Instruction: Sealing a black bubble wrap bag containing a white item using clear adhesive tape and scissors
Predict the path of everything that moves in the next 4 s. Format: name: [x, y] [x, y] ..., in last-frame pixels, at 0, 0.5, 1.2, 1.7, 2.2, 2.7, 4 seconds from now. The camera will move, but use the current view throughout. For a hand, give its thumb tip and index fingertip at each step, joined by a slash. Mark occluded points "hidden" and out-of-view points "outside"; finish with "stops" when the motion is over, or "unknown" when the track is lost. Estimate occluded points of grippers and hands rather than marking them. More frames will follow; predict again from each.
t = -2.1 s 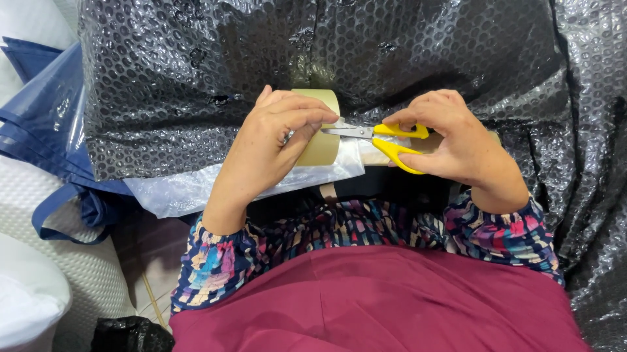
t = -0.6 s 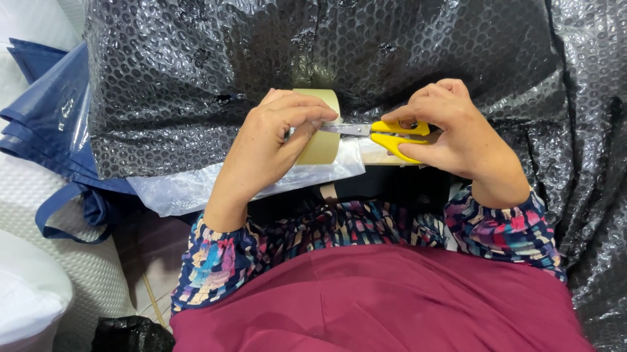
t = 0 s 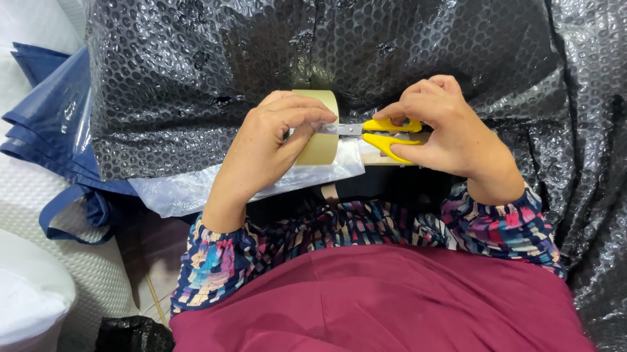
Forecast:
roll of clear tape: [315, 127] [313, 128] [317, 128] [316, 129] [314, 132] [324, 135] [334, 137]
yellow-handled scissors: [372, 132] [368, 132] [362, 135] [361, 133] [397, 144] [418, 144] [434, 141]
left hand: [319, 122]/[334, 121] [318, 123]/[333, 122] [321, 125]/[336, 124] [317, 124]/[335, 123] [312, 123]/[330, 119] [329, 130]/[346, 124] [340, 182]/[333, 105]
right hand: [390, 142]/[376, 122] [387, 140]/[372, 119] [382, 148]/[366, 119] [379, 139]/[364, 122] [413, 160]/[400, 129] [437, 158]/[435, 139] [386, 128]/[389, 100]

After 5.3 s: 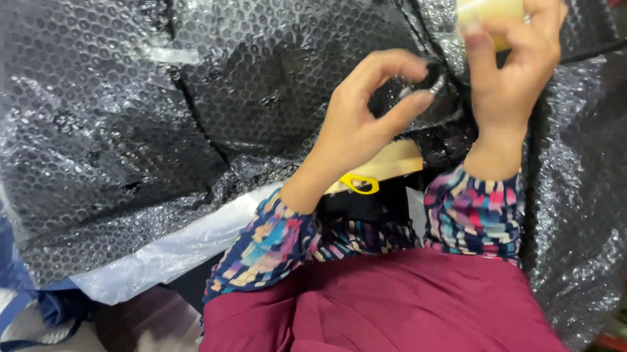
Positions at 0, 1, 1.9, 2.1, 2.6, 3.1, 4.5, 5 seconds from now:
roll of clear tape: [490, 20] [447, 20] stops
left hand: [425, 98]/[419, 80] [254, 181]/[222, 154] [247, 198]/[215, 184] [254, 202]/[209, 190] [258, 225]/[211, 203] [228, 194]/[218, 179] [210, 183]/[213, 169] [207, 178]/[212, 173]
right hand: [469, 30]/[464, 34] [237, 189]/[224, 141] [304, 212]/[290, 189] [282, 201]/[266, 193] [262, 185]/[262, 170] [318, 171]/[303, 163] [212, 178]/[209, 143] [206, 181]/[195, 153]

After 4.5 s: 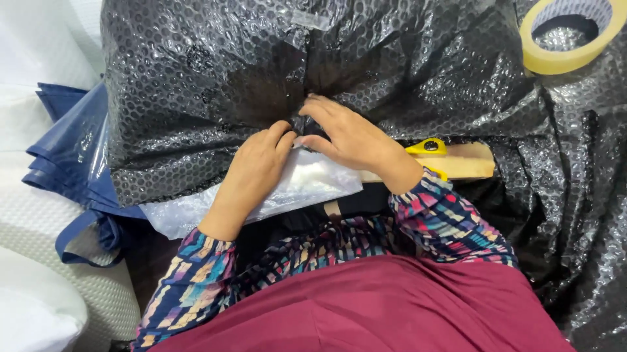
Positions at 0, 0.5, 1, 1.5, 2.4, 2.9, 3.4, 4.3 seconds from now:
black bubble wrap bag: [313, 68] [307, 71] [306, 72] [305, 67] [325, 61] [321, 62] [303, 68] [260, 76]
left hand: [288, 148]/[292, 137] [283, 144]/[287, 141] [262, 135]/[268, 128] [256, 116]/[261, 105] [269, 124]/[277, 124] [263, 98]/[267, 99] [265, 144]/[257, 110] [81, 139]/[93, 150]
right hand: [301, 141]/[299, 110] [299, 142]/[290, 115] [291, 136]/[287, 109] [322, 186]/[328, 153] [388, 120]/[384, 109] [325, 167]/[318, 147] [290, 99]/[290, 90] [297, 85]/[297, 81]

